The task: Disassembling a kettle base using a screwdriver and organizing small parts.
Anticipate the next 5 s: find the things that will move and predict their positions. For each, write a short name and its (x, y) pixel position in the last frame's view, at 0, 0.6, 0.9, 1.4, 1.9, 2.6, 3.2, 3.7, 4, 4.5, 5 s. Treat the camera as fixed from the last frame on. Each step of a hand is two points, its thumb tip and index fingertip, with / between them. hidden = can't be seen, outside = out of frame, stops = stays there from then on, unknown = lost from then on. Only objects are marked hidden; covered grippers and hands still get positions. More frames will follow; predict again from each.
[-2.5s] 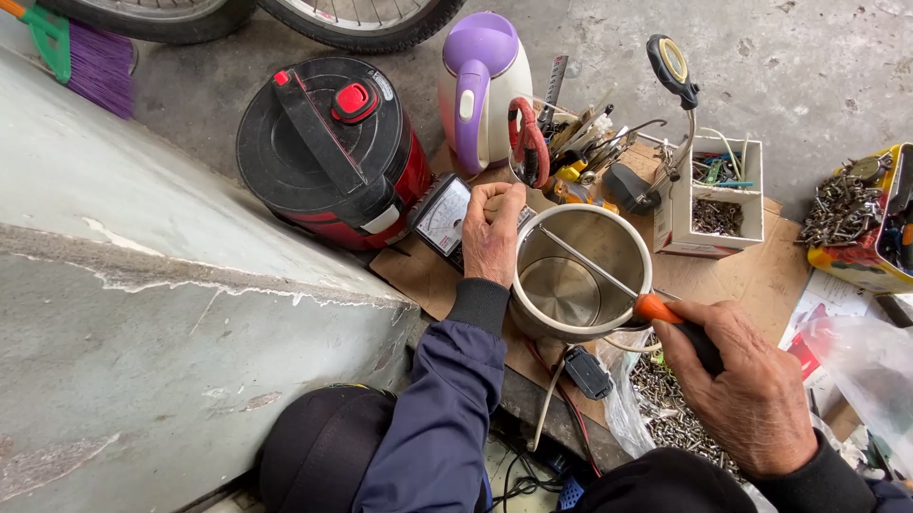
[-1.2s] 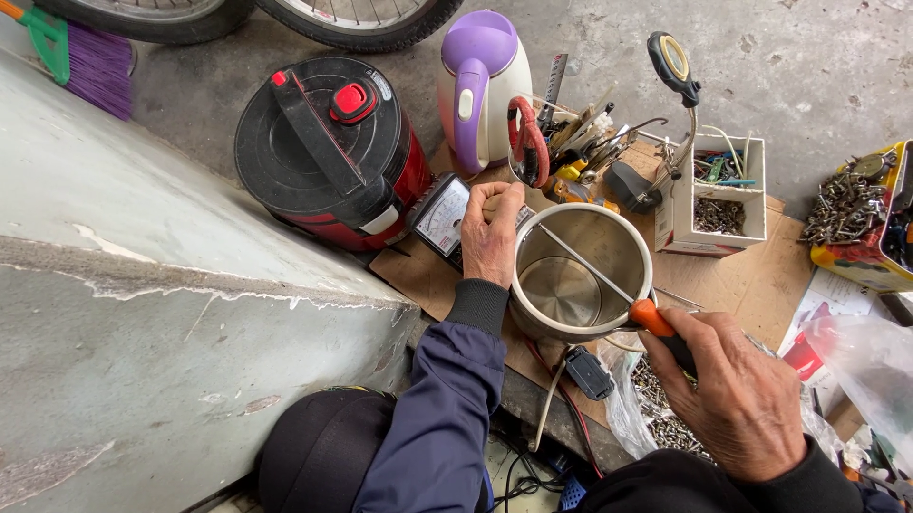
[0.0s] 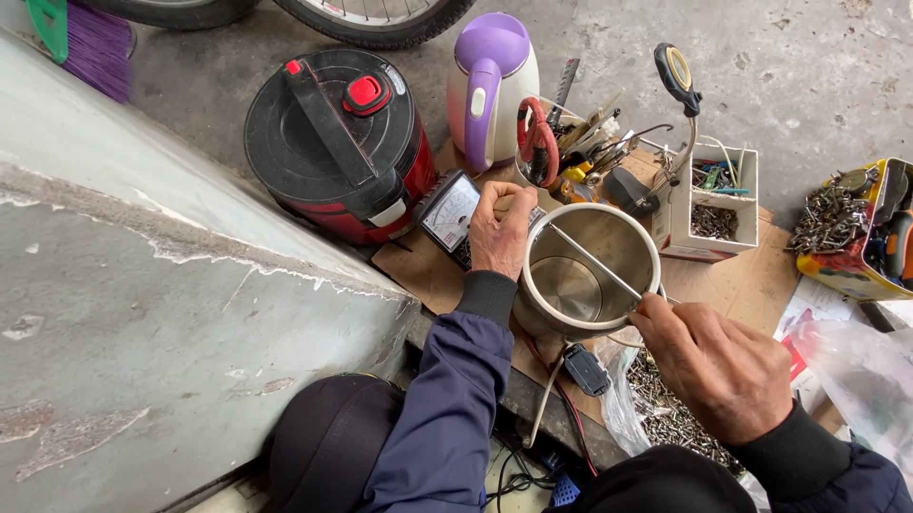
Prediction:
beige steel-lined kettle: (589, 274) (587, 272) (584, 272) (589, 273) (587, 274) (572, 273) (572, 273) (570, 272) (570, 273) (578, 282) (571, 297)
long screwdriver with orange and black handle: (646, 302) (645, 310) (640, 309) (655, 301) (642, 303) (641, 303) (650, 303) (642, 301) (640, 298) (674, 387) (672, 370)
left hand: (529, 194)/(525, 203) (528, 194)/(523, 201) (526, 193)/(521, 200) (531, 194)/(523, 205) (529, 193)/(523, 202) (512, 191)/(512, 200) (514, 193)/(510, 203) (513, 191)/(509, 202) (515, 190)/(511, 200) (537, 239)/(535, 199) (530, 248)/(530, 228)
right hand: (648, 312)/(652, 292) (656, 297)/(660, 319) (636, 322)/(660, 309) (649, 315)/(669, 293) (648, 306)/(663, 316) (642, 318)/(654, 285) (639, 314)/(675, 317) (649, 290)/(655, 324) (645, 302)/(652, 320) (691, 405)/(671, 395) (693, 385)/(673, 378)

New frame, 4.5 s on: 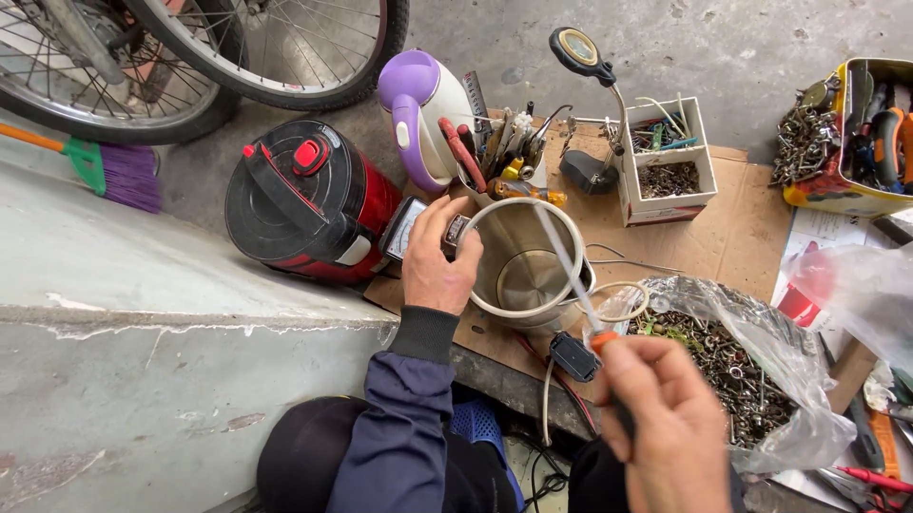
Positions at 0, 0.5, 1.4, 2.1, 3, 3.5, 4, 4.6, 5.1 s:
beige steel-lined kettle: (524, 265) (525, 281) (508, 305) (523, 294) (514, 291) (517, 283) (525, 280) (524, 271) (523, 258)
long screwdriver with orange and black handle: (603, 341) (589, 325) (586, 307) (608, 324) (597, 320) (576, 356) (621, 366) (589, 288) (565, 266)
left hand: (473, 237)/(463, 203) (472, 246)/(470, 229) (417, 309)/(443, 308) (411, 300)/(445, 286) (399, 300)/(437, 285) (371, 257)/(429, 280) (419, 178)/(453, 225) (402, 177)/(453, 208) (396, 174)/(451, 205)
right hand: (618, 354)/(607, 350) (606, 335)/(598, 332) (562, 316)/(590, 291) (567, 310)/(600, 306) (564, 310)/(584, 297) (536, 354)/(562, 333) (617, 402)/(634, 359) (596, 313)/(603, 287) (572, 293)/(581, 264)

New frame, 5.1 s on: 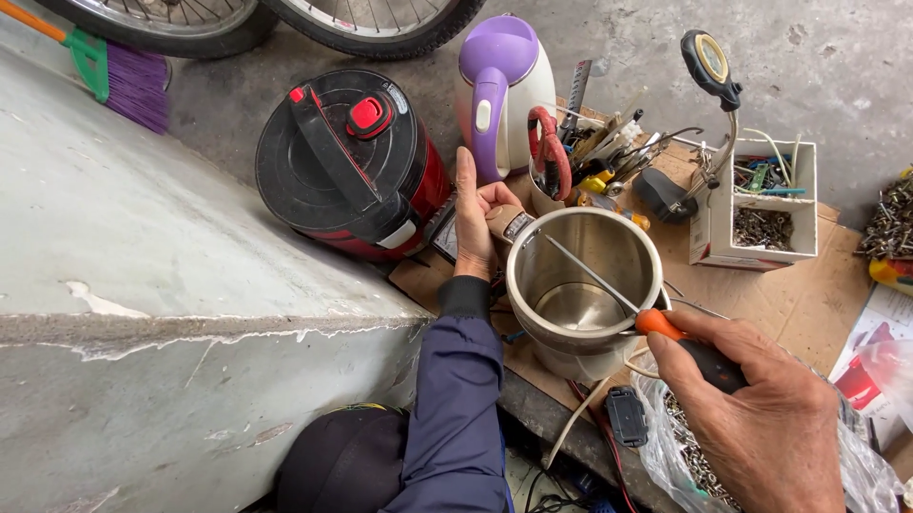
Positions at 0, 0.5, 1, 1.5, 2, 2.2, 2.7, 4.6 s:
beige steel-lined kettle: (582, 288) (583, 286) (584, 286) (586, 286) (579, 289) (553, 293) (564, 304) (484, 300)
long screwdriver with orange and black handle: (652, 322) (643, 318) (637, 316) (643, 315) (644, 325) (761, 357) outside (833, 488)
left hand: (458, 162)/(510, 209) (457, 163)/(510, 207) (457, 162)/(511, 209) (458, 163)/(513, 208) (488, 195)/(467, 153) (439, 177)/(487, 223) (465, 193)/(502, 237) (376, 178)/(398, 206)
right hand: (658, 356)/(671, 323) (653, 347)/(663, 318) (647, 345)/(655, 314) (650, 345)/(662, 316) (646, 356)/(657, 322) (773, 385)/(777, 354) outside outside

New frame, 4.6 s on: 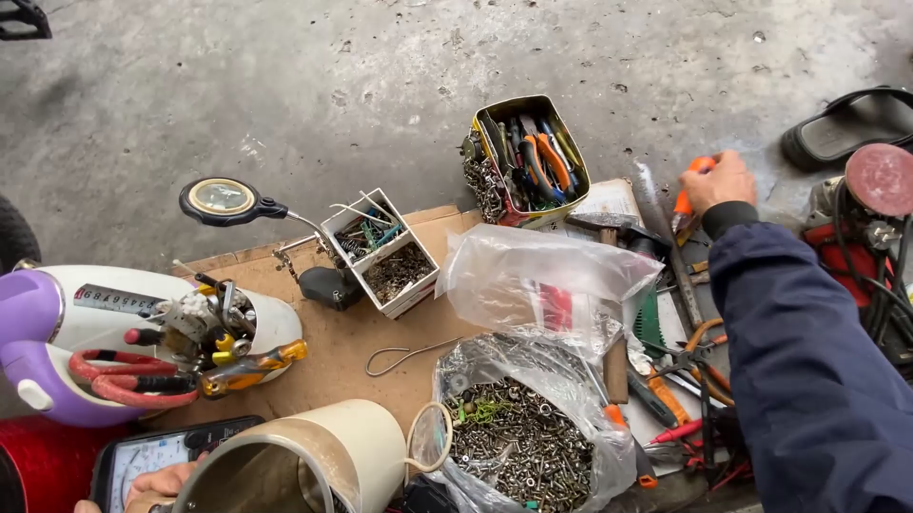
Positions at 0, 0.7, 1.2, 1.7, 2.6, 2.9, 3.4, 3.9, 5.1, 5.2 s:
beige steel-lined kettle: (292, 467) (292, 463) (295, 454) (282, 468) (295, 459) (289, 463) outside outside (242, 512) (245, 508)
orange screwdriver with clear collar: (690, 192) (595, 406) (431, 410) outside outside outside outside outside outside outside
left hand: (22, 489)/(101, 476) (91, 488)/(160, 466) (93, 466)/(163, 451) (83, 481)/(155, 461) (95, 477)/(168, 448) (88, 481)/(168, 448) (50, 487)/(147, 483) (58, 487)/(141, 484) (54, 494)/(145, 483) (49, 492)/(144, 482)
right hand: (689, 171)/(713, 162) (586, 440)/(590, 406) (450, 426)/(468, 383) outside outside outside outside outside outside/(236, 508) outside/(262, 489)

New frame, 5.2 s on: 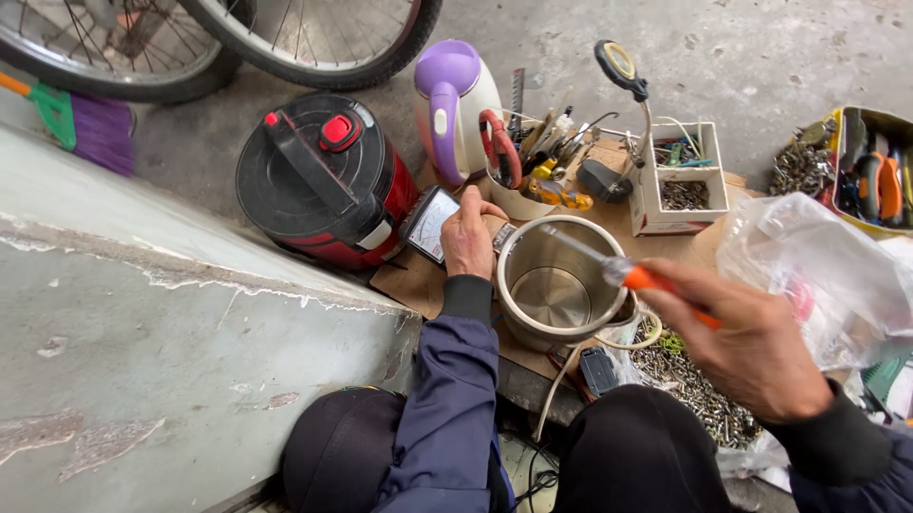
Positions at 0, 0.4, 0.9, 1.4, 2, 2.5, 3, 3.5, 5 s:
beige steel-lined kettle: (561, 282) (555, 284) (537, 296) (546, 295) (557, 288) (545, 291) (554, 295) stops
orange screwdriver with clear collar: (642, 278) (848, 376) (888, 322) (851, 306) stops
left hand: (474, 191)/(505, 225) (506, 229)/(508, 214) (515, 253)/(500, 238) (510, 245)/(504, 237) (528, 237)/(505, 231) (508, 249)/(499, 239) (520, 251)/(503, 238) (522, 253)/(502, 247) (452, 233)/(462, 191)
right hand: (661, 306)/(652, 264) (858, 384)/(857, 369) (863, 323)/(901, 317) outside (846, 464)/(842, 404) (635, 321)/(657, 280) (626, 306)/(653, 273) (621, 315)/(635, 278) (683, 324)/(688, 264)

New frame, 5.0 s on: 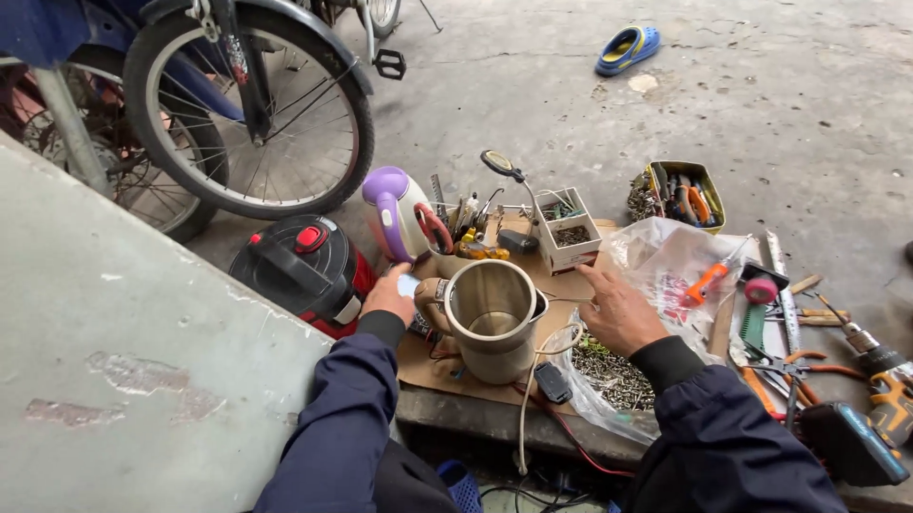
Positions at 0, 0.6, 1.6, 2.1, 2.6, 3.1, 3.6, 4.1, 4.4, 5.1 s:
beige steel-lined kettle: (492, 319) (511, 316) (514, 305) (493, 312) (479, 321) stops
plastic bag of screws: (611, 373) (611, 373) (611, 373) (611, 373) (611, 373) (627, 373) (633, 366) (632, 372) (637, 368) (632, 362)
left hand: (404, 296)/(406, 264) (446, 312)/(437, 295) (474, 285)/(471, 278) (449, 326)/(439, 326) (478, 395)/(460, 381) (562, 373)/(537, 354) (590, 356)/(601, 326) (593, 424)/(586, 426) (625, 403)/(608, 400) (632, 412)/(640, 393)
right hand: (586, 310)/(575, 268) (564, 337)/(570, 326) (582, 411)/(593, 396) (534, 417)/(546, 381) (697, 413)/(726, 415) (702, 375)/(701, 380) (711, 380)/(717, 390) (720, 379)/(724, 383) (727, 374)/(730, 378) (717, 372)/(727, 375)

